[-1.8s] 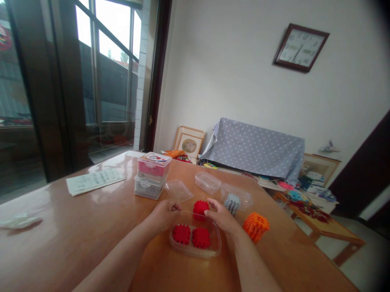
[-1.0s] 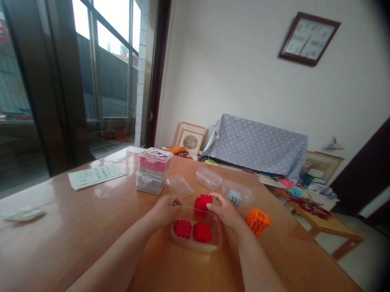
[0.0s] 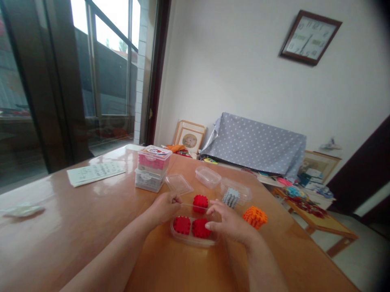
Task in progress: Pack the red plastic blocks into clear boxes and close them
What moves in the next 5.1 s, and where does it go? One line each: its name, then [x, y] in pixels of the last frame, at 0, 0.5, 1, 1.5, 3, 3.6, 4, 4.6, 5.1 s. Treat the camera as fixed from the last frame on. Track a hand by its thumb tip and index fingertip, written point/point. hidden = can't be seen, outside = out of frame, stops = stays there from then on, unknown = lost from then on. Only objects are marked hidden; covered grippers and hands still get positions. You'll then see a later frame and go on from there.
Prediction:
red plastic block: [200, 200] [200, 200] [200, 200] [200, 200] [187, 222] [184, 231] stops
red plastic block: hidden hidden hidden hidden [198, 200] [196, 201] [199, 201] [201, 199] [203, 224]
left hand: [179, 207]/[181, 206] [178, 208]/[181, 207] [178, 208]/[180, 207] [178, 209]/[180, 208] [187, 208]/[181, 208] [186, 209]/[181, 209] [179, 209]/[180, 209] stops
right hand: [208, 226]/[209, 218] [211, 223]/[207, 218] [201, 238]/[200, 223] [209, 203]/[209, 197] [188, 231]/[188, 222] [200, 201]/[199, 200] [203, 204]/[204, 194] [205, 200]/[205, 194] [209, 229]/[209, 216]

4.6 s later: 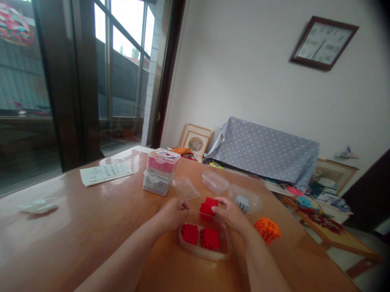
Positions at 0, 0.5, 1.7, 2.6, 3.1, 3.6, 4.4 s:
red plastic block: [210, 206] [213, 234] [230, 256] stops
left hand: [188, 215]/[189, 215] [188, 215]/[189, 214] [201, 209]/[195, 214] [200, 225]/[198, 226] [204, 214]/[196, 220] [208, 215]/[207, 206] [211, 214]/[211, 205]
right hand: [214, 208]/[213, 200] [220, 239]/[218, 225] [238, 229]/[238, 236] [240, 237]/[235, 238] [239, 236]/[237, 240] [235, 234]/[232, 234] [234, 231]/[232, 233]

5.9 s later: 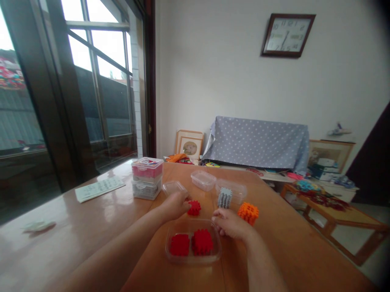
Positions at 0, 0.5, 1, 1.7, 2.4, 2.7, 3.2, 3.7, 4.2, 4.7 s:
red plastic block: [194, 206] [194, 205] [192, 206] [175, 242] [177, 241] stops
red plastic block: hidden hidden hidden [193, 207] [193, 207] [193, 207] [194, 207] [194, 202] [197, 217] [202, 239]
left hand: [188, 205]/[190, 204] [192, 211]/[193, 199] [187, 214]/[191, 205] [175, 250]/[175, 239] unknown

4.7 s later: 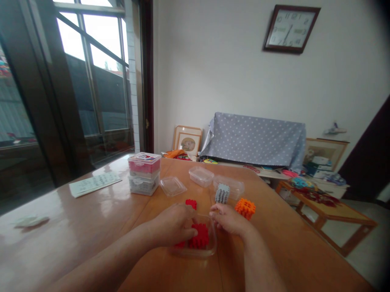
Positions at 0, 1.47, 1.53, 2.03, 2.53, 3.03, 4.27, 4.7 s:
red plastic block: [191, 204] [185, 200] [184, 204] [173, 233] [173, 238] [170, 233] stops
red plastic block: hidden [189, 206] [189, 206] [189, 206] [189, 206] [189, 206] [191, 202] [189, 197]
left hand: [193, 231]/[194, 228] [180, 206]/[185, 199] [178, 211]/[184, 203] [171, 242]/[172, 235] [177, 240]/[184, 244] [179, 217]/[183, 219] [188, 207]/[187, 203] [185, 203]/[188, 199]

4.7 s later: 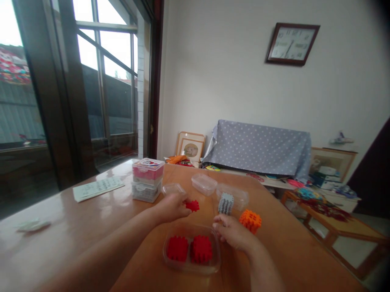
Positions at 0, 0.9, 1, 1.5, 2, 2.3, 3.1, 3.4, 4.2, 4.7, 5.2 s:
red plastic block: [192, 206] [203, 246] [198, 239] stops
clear plastic lid: [174, 190] [174, 190] [174, 190] [174, 190] [174, 190] [174, 190] [177, 188] [179, 185] [206, 201] [191, 228] [187, 231]
left hand: [188, 212]/[191, 208] [198, 245]/[200, 240] [192, 233]/[196, 231] [172, 230]/[174, 228] [167, 207]/[166, 210] [168, 205]/[170, 205] [176, 192]/[177, 194] [176, 184]/[177, 186] [181, 215]/[188, 205] [173, 202]/[170, 215] [173, 210]/[168, 219]
right hand: [215, 225]/[213, 224] [214, 225]/[213, 224] [214, 225]/[214, 226] [214, 232]/[211, 229] [212, 216]/[212, 218] [213, 214]/[212, 215] [212, 217]/[211, 217] [215, 210]/[214, 211] [223, 203]/[223, 199] [211, 209]/[210, 210] [205, 212]/[205, 213]

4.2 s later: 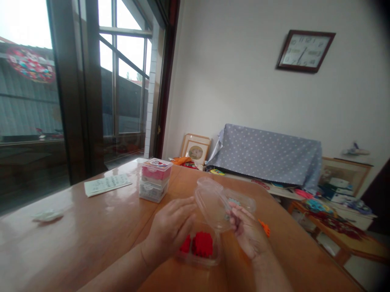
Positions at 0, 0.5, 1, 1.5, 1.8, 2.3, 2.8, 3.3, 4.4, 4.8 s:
clear plastic lid: [214, 206] [201, 233] [197, 236] [197, 238] [196, 238] [195, 238] [196, 238] [198, 239] [198, 235] [195, 239]
left hand: [191, 217]/[198, 208] [181, 204]/[178, 217] [180, 212]/[175, 220] [181, 219]/[179, 224] [181, 220]/[181, 223] [177, 224]/[181, 218] [176, 225]/[180, 221] [180, 219]/[181, 220] [175, 235]/[178, 234] [172, 220]/[172, 221]
right hand: [232, 209]/[231, 205] [219, 214]/[218, 215] [212, 217]/[211, 218] [210, 218]/[208, 217] [208, 218]/[208, 216] [207, 216]/[207, 216] [218, 214]/[214, 220] [222, 221]/[222, 227] [221, 229]/[220, 224] [219, 231]/[218, 228]

